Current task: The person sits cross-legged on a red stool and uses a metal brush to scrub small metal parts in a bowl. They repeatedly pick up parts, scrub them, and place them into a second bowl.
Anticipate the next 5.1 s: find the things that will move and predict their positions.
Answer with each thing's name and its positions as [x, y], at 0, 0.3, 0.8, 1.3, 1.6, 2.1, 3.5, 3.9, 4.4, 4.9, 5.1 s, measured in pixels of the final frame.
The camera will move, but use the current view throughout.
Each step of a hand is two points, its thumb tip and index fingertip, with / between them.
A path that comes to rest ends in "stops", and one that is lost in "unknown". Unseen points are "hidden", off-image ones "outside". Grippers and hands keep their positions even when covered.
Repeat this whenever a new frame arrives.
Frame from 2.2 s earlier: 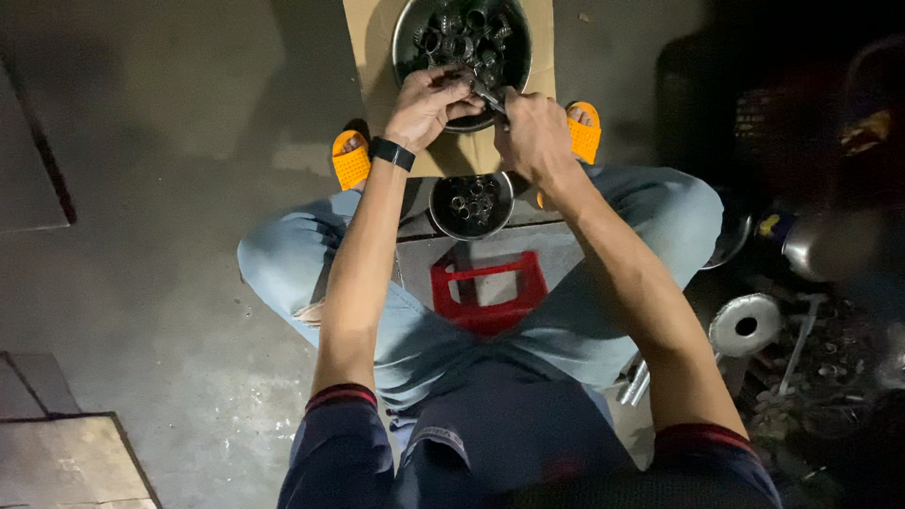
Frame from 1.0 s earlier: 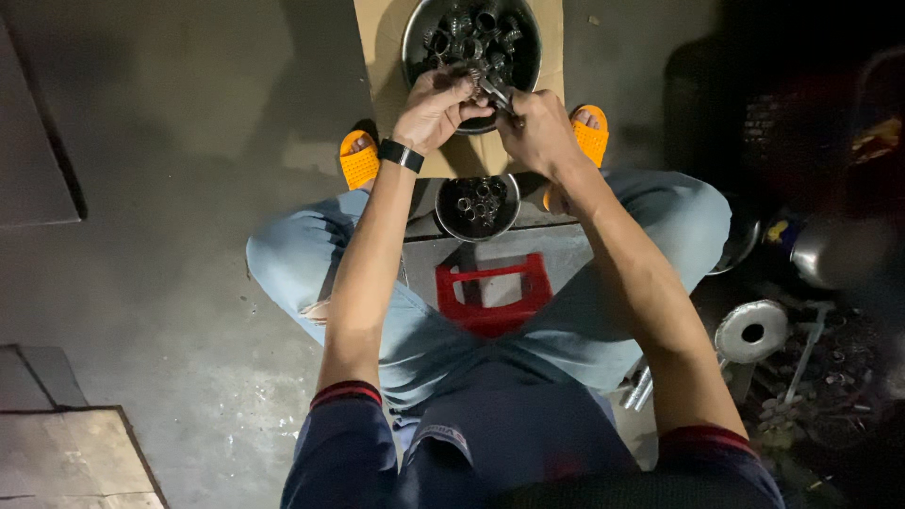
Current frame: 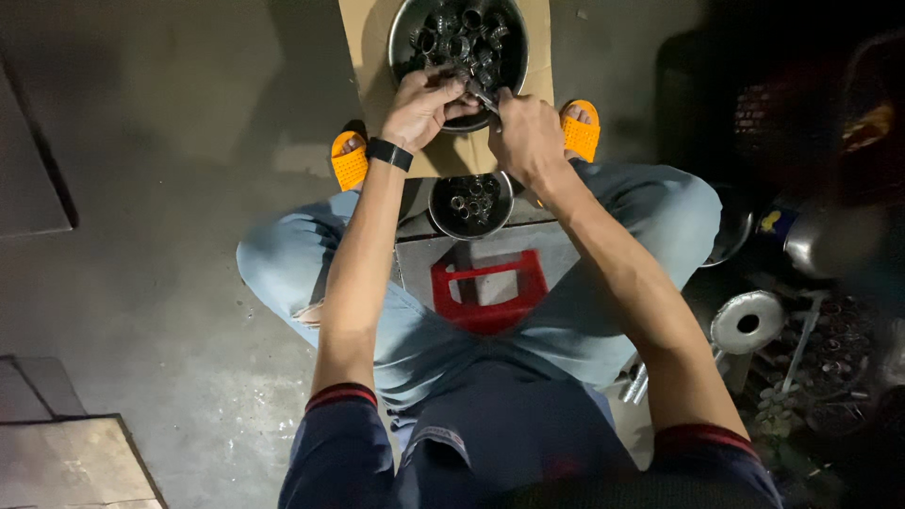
right hand: [517, 122]/[506, 117] [490, 115]/[504, 123] [505, 118]/[507, 118] [491, 117]/[504, 126] [507, 119]/[507, 119] [497, 116]/[505, 121] [494, 114]/[501, 124] [508, 111]/[502, 108] [508, 115]/[504, 108] [493, 116]/[496, 123] [518, 118]/[506, 116]

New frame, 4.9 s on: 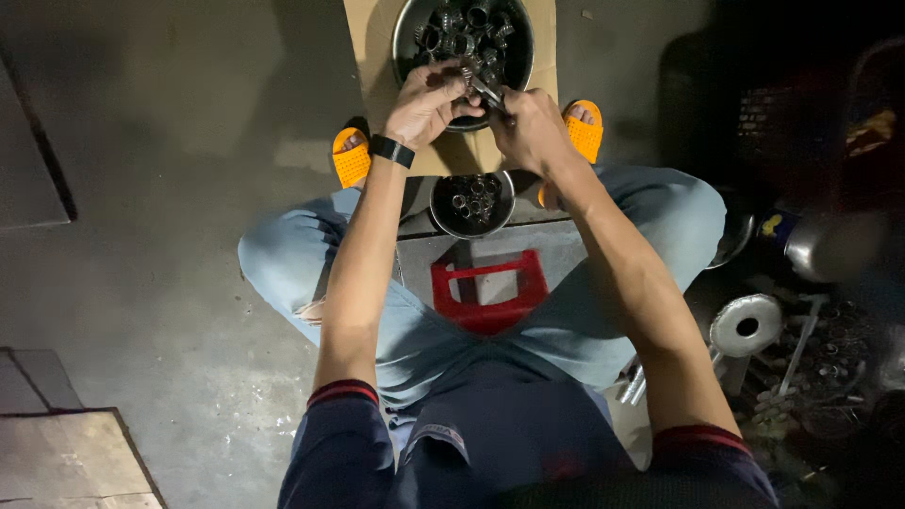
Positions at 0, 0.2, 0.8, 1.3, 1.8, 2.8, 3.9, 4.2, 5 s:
right hand: [498, 113]/[500, 121] [522, 117]/[511, 114] [500, 114]/[506, 124] [505, 112]/[498, 108] [501, 107]/[502, 112] [515, 117]/[510, 133] [500, 114]/[501, 123] stops

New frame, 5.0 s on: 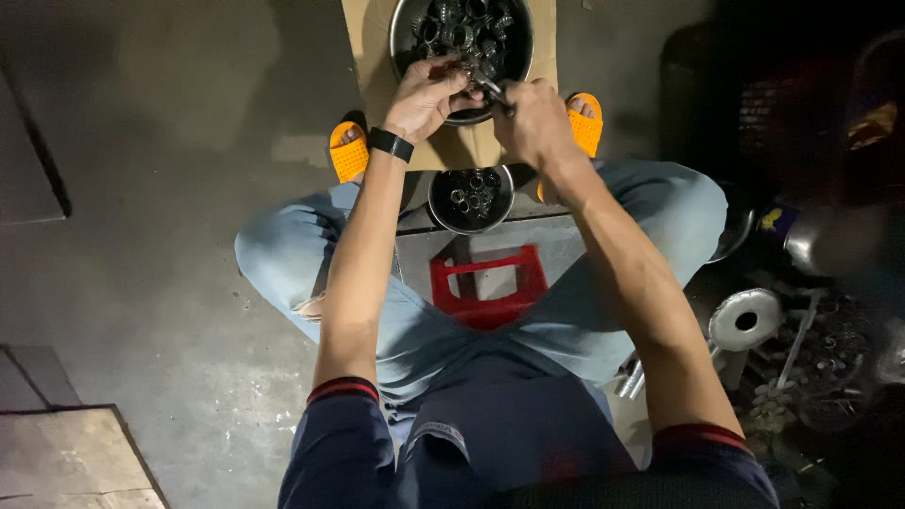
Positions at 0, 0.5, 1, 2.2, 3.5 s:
metal pliers: [495, 92] [500, 96] [495, 97] [497, 81] [653, 46]
small ribbed metal ring: [468, 68] [472, 73] [467, 74] [460, 54] [509, 249]
left hand: [468, 80]/[472, 66] [465, 83]/[472, 61] [465, 78]/[473, 67] [447, 51]/[464, 48] [505, 255]/[513, 190]
right hand: [505, 109]/[508, 125] [495, 110]/[505, 122] [493, 110]/[510, 121] [503, 101]/[506, 93] [634, 58]/[612, 64]

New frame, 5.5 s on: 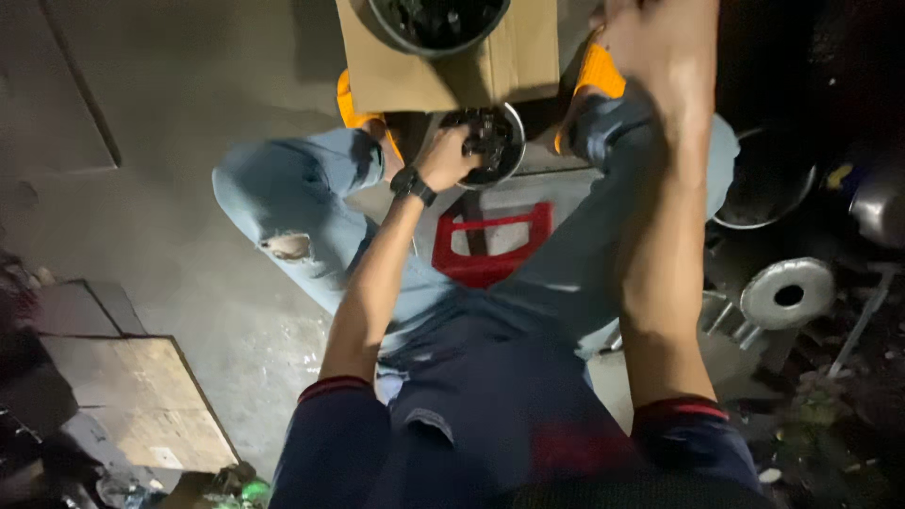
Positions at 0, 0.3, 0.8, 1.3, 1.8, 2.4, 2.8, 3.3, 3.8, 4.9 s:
metal pliers: hidden outside outside outside outside [462, 12] [463, 9] [465, 12] [473, 11] [471, 7]
left hand: [478, 154]/[478, 141] [461, 32]/[460, 20] outside outside outside outside outside outside outside outside
right hand: outside outside outside [553, 1]/[554, 22] [480, 8]/[493, 8] [474, 23]/[477, 26] [469, 24]/[477, 30] [480, 26]/[479, 27] [494, 35]/[483, 24] [478, 26]/[482, 27]

